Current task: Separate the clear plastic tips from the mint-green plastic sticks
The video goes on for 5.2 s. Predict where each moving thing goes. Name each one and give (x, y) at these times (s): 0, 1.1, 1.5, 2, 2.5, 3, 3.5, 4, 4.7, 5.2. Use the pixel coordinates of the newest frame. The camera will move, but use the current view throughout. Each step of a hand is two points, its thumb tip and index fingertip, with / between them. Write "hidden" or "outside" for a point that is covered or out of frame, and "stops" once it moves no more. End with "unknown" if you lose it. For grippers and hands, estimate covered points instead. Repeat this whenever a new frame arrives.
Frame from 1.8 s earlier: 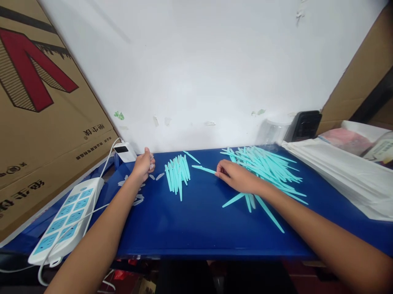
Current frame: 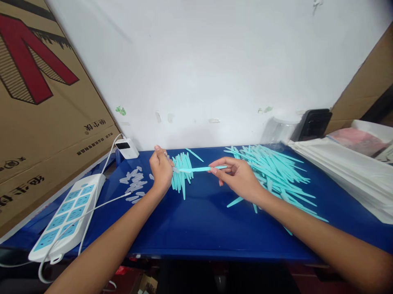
mint-green plastic stick: (201, 169) (200, 180) (203, 179) (255, 147) hidden hidden hidden hidden hidden hidden
handful of clear plastic tips: (171, 165) (177, 162) (177, 160) (171, 157) (173, 158) (175, 160) hidden hidden (182, 160) (183, 161)
left hand: (157, 146)/(167, 157) (167, 149)/(176, 161) (167, 147)/(177, 159) (168, 144)/(172, 157) (174, 144)/(173, 160) (185, 159)/(178, 166) (188, 170)/(177, 182) (198, 169)/(192, 182) (184, 152)/(186, 160) (189, 157)/(191, 156)
right hand: (210, 170)/(210, 169) (204, 181)/(202, 188) (206, 180)/(204, 186) (252, 146)/(253, 151) (278, 152)/(280, 154) (235, 163)/(230, 163) (232, 166)/(227, 166) (215, 174)/(217, 176) (217, 171)/(219, 174) (219, 163)/(220, 168)

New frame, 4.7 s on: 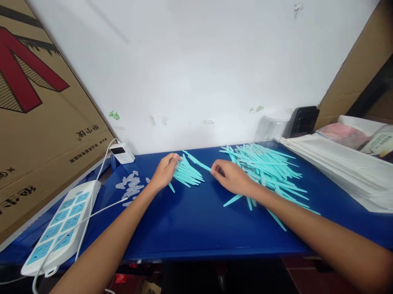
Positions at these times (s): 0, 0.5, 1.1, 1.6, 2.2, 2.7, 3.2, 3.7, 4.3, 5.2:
mint-green plastic stick: (203, 166) (204, 165) (207, 164) (207, 162) (208, 159) (207, 165) (215, 153) hidden hidden hidden
left hand: (180, 154)/(182, 162) (185, 158)/(187, 158) (187, 160)/(190, 166) (188, 159)/(189, 166) (188, 159)/(189, 166) (193, 165)/(196, 165) (190, 159)/(191, 167) (189, 180)/(180, 181) (189, 193)/(186, 191) (183, 165)/(178, 170)
right hand: (213, 171)/(215, 174) (214, 163)/(215, 168) (216, 163)/(216, 167) (215, 157)/(216, 165) (217, 156)/(215, 156) (213, 165)/(210, 163) (225, 150)/(222, 150) (255, 138)/(256, 142) (203, 182)/(206, 180) (224, 149)/(226, 156)

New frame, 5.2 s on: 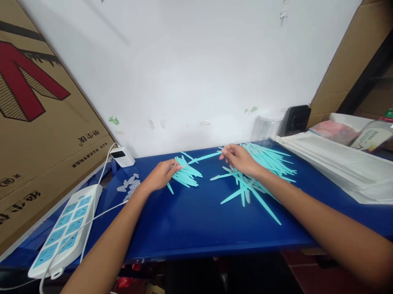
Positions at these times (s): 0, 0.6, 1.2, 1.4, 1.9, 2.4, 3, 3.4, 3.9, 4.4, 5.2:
mint-green plastic stick: (207, 157) (207, 155) (205, 155) (208, 156) (207, 158) (205, 162) (229, 144) hidden hidden hidden hidden
bunch of mint-green plastic sticks: hidden hidden hidden hidden hidden hidden hidden hidden hidden (191, 167) (215, 159)
left hand: (182, 166)/(177, 172) (181, 166)/(178, 170) (180, 165)/(177, 168) (181, 165)/(178, 169) (183, 166)/(180, 169) (187, 168)/(184, 171) (180, 159)/(178, 164) (181, 159)/(179, 165) (172, 157)/(176, 158) (170, 157)/(172, 153) (186, 162)/(186, 170)
right hand: (221, 149)/(223, 156) (219, 157)/(222, 158) (218, 154)/(216, 154) (218, 150)/(218, 152) (219, 152)/(220, 155) (216, 155)/(217, 159) (240, 133)/(240, 137) (250, 139)/(251, 143) (204, 165)/(208, 167) (186, 167)/(192, 166) (210, 162)/(220, 169)

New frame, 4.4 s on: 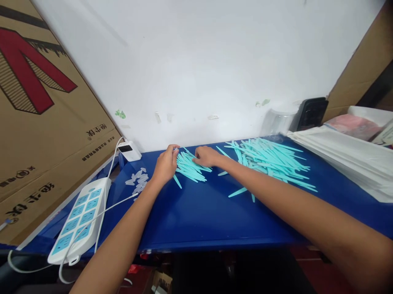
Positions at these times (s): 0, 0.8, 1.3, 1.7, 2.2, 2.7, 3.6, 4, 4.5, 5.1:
bunch of mint-green plastic sticks: (198, 162) (225, 153) (224, 155) (223, 156) (222, 157) (223, 157) (222, 160) (221, 160) (224, 155) (224, 154)
left hand: (178, 151)/(180, 148) (194, 156)/(193, 165) (197, 159)/(195, 166) (197, 156)/(195, 161) (194, 155)/(197, 157) (199, 159)/(201, 154) (204, 164)/(206, 159) (207, 166)/(208, 161) (191, 163)/(196, 155) (192, 151)/(194, 154)
right hand: (193, 161)/(198, 161) (221, 157)/(230, 164) (220, 157)/(230, 164) (219, 157)/(229, 164) (218, 158)/(226, 164) (218, 159)/(227, 165) (217, 160)/(227, 166) (215, 162)/(225, 167) (220, 155)/(231, 161) (219, 154)/(232, 160)

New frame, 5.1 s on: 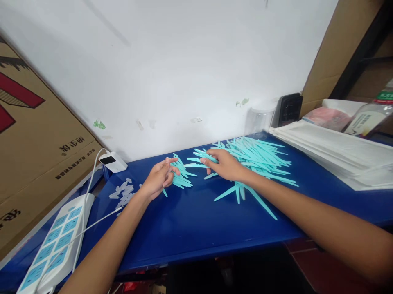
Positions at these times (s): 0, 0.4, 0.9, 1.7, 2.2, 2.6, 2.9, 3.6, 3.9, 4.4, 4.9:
left hand: (174, 158)/(178, 160) (171, 158)/(179, 165) (179, 165)/(182, 159) (173, 164)/(181, 168) (176, 161)/(179, 173) (172, 161)/(168, 173) (178, 162)/(179, 169) (180, 164)/(181, 159) (183, 167)/(183, 166) (182, 167)/(183, 164) (185, 170)/(186, 165)

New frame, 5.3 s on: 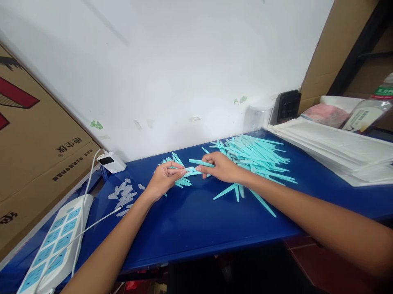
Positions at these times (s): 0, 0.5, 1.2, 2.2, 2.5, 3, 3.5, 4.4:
bunch of mint-green plastic sticks: (202, 166) (203, 165) (209, 165) (206, 152) (207, 172) (216, 171) (206, 158) (204, 160)
left hand: (187, 171)/(184, 171) (178, 161)/(177, 167) (177, 163)/(176, 165) (176, 162)/(178, 168) (172, 159)/(174, 168) (171, 164)/(174, 165) (185, 167)/(187, 159) (188, 165)/(190, 176)
right hand: (196, 168)/(209, 173) (197, 164)/(206, 170) (206, 166)/(211, 169) (205, 156)/(210, 162) (206, 191)/(210, 179) (221, 182)/(229, 177) (201, 165)/(211, 168) (195, 171)/(199, 174)

